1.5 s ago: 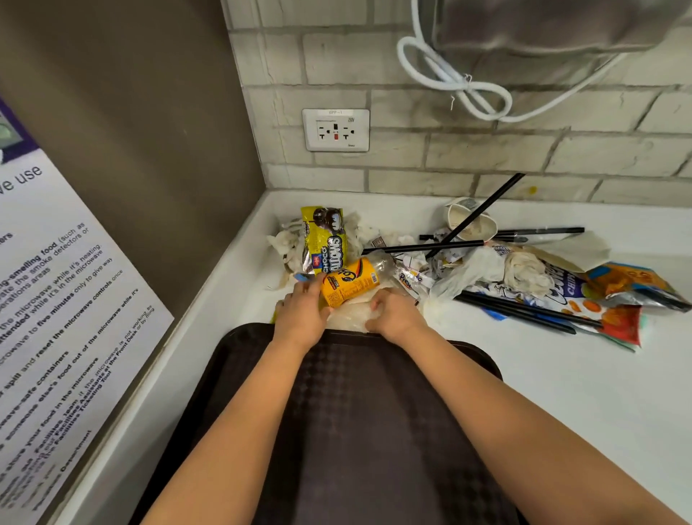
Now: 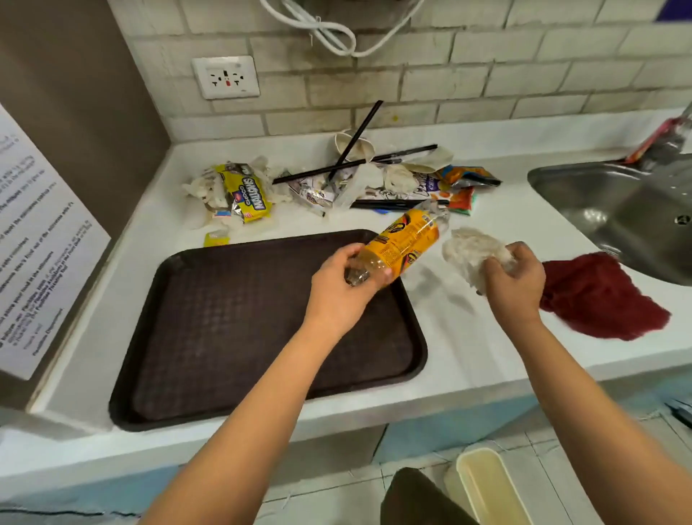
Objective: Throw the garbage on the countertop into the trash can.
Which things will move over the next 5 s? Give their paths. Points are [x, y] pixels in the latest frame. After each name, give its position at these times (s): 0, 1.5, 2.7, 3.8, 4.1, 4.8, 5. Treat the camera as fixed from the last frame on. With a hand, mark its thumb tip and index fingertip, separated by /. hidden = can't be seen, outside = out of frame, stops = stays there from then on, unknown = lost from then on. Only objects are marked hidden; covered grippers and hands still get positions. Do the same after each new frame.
plastic bottle with orange label: [400, 242] [480, 494] [482, 514] stops
crumpled translucent wrapper: [474, 254] [518, 524] [493, 500] stops
left hand: [394, 275]/[371, 249] [503, 500]/[483, 495] [604, 437]/[594, 420] [286, 281]/[289, 268] [229, 255]/[231, 246] [224, 235]/[212, 225] [223, 239]/[211, 230]
right hand: [493, 266]/[497, 267] [534, 521]/[534, 522] [599, 454]/[583, 437] [376, 285]/[367, 279] [354, 267]/[346, 262] [259, 206]/[261, 198] [243, 208]/[259, 190]

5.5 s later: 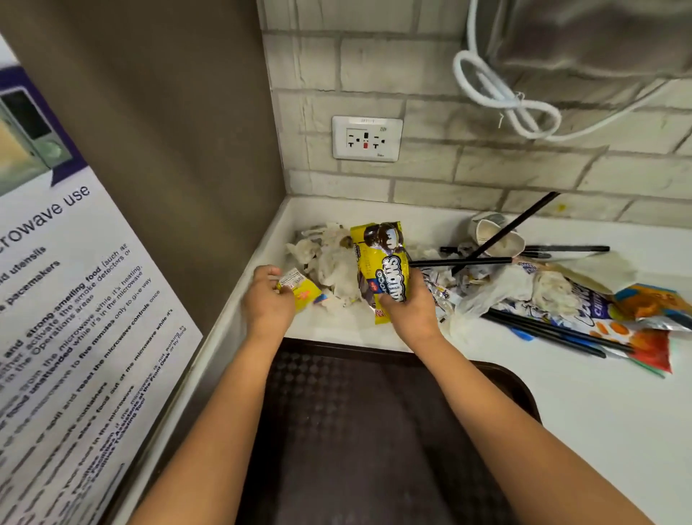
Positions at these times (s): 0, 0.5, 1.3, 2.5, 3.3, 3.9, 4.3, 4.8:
yellow Choco Mallows packet: [382, 268] [512, 365] outside outside outside stops
small yellow sachet: [301, 288] [444, 374] outside outside hidden hidden hidden hidden
left hand: [279, 288]/[280, 271] [415, 365]/[426, 361] outside outside outside outside [543, 507]/[556, 485] [542, 360]/[549, 349]
right hand: [381, 296]/[393, 276] [518, 416]/[535, 395] outside outside outside outside outside [672, 411]/[651, 389]

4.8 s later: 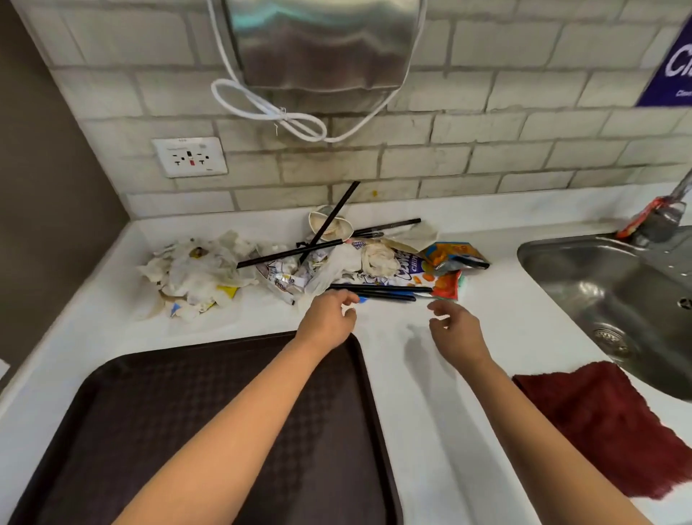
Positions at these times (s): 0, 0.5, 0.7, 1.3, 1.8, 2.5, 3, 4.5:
black straw: [375, 294] [372, 297] [372, 300] [365, 288] [476, 510] outside outside hidden
black straw: [383, 288] [377, 287] [377, 288] [428, 296] [615, 475] outside outside hidden
left hand: [351, 309]/[358, 300] [377, 300]/[387, 286] [378, 295]/[387, 286] [360, 286]/[351, 275] [450, 475]/[449, 478] outside outside outside
right hand: [437, 321]/[427, 310] [417, 289]/[405, 279] [416, 288]/[405, 279] [474, 333]/[465, 335] outside outside outside outside

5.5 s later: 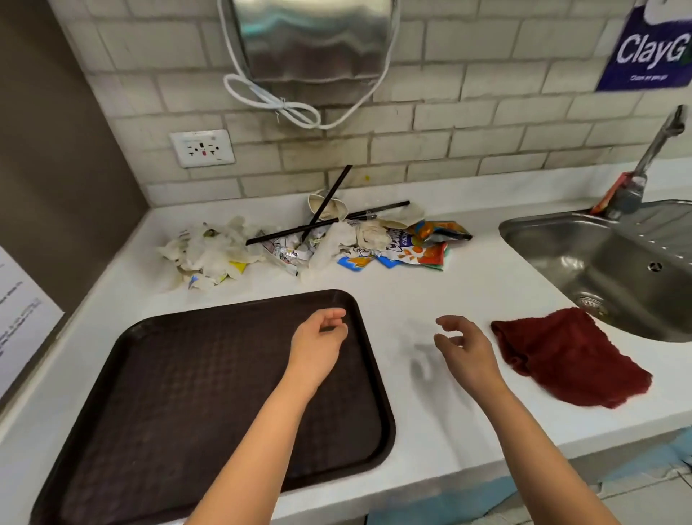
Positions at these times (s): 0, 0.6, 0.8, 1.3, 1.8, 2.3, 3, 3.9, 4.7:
crumpled white tissue: [333, 244] [333, 244] [338, 233] [323, 229] [345, 239] [356, 235] [473, 422] outside outside
orange and blue snack bag: [441, 231] [441, 231] [438, 227] [449, 234] [448, 243] [440, 231] [548, 398] outside outside
left hand: [341, 322]/[345, 306] [341, 249]/[335, 228] [340, 247]/[339, 219] [321, 230]/[318, 223] [346, 248]/[349, 239] [362, 248]/[358, 240] [467, 444]/[478, 439] outside outside
right hand: [438, 331]/[436, 318] [436, 240]/[443, 224] [418, 243]/[427, 218] [437, 240]/[431, 230] [457, 244]/[448, 238] [451, 238]/[446, 226] [591, 419]/[595, 399] outside outside

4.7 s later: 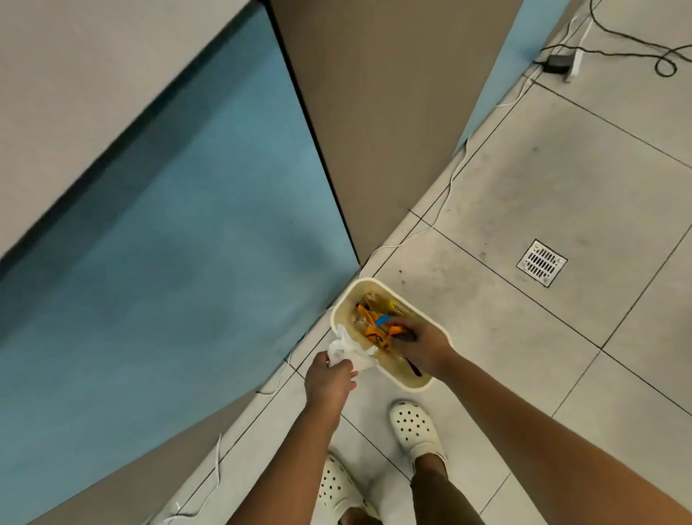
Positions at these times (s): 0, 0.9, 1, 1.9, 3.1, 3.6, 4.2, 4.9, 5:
crumpled white tissue: [350, 350] [371, 335] stops
orange and blue snack bag: [381, 326] [384, 311] stops
left hand: [345, 367]/[344, 355] [363, 383]/[359, 369] [355, 387]/[354, 372] unknown
right hand: [388, 341]/[384, 323] [439, 392]/[430, 383] [433, 396]/[421, 387] unknown

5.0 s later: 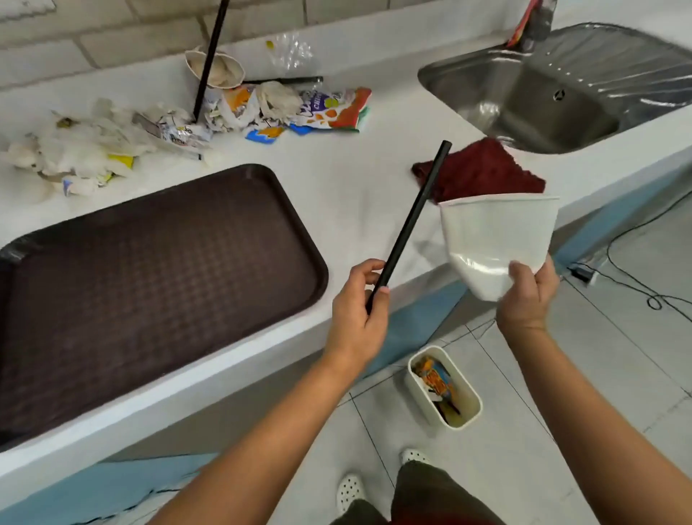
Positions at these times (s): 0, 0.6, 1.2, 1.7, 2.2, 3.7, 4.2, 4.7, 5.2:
black straw: [409, 225] [438, 374] [443, 383] [446, 373] [453, 384] hidden hidden hidden hidden
flattened white paper cup: [497, 242] [520, 382] [479, 399] [455, 377] [455, 377] hidden hidden hidden hidden
black straw: [210, 58] [210, 58] [210, 58] [210, 58] [210, 58] [210, 58] [210, 58] [213, 59] [222, 69]
left hand: [383, 285]/[386, 263] [422, 404]/[426, 389] [432, 397]/[435, 393] [451, 386]/[444, 380] [445, 384]/[446, 381] [230, 181]/[232, 164] [203, 126]/[205, 114] [194, 104]/[189, 93] [203, 102]/[205, 99]
right hand: [512, 266]/[514, 243] [526, 397]/[529, 394] [481, 403]/[483, 408] [472, 393]/[474, 388] [479, 417]/[474, 411] [367, 190]/[357, 183] [349, 118]/[347, 112] [331, 111]/[345, 83] [347, 104]/[356, 106]

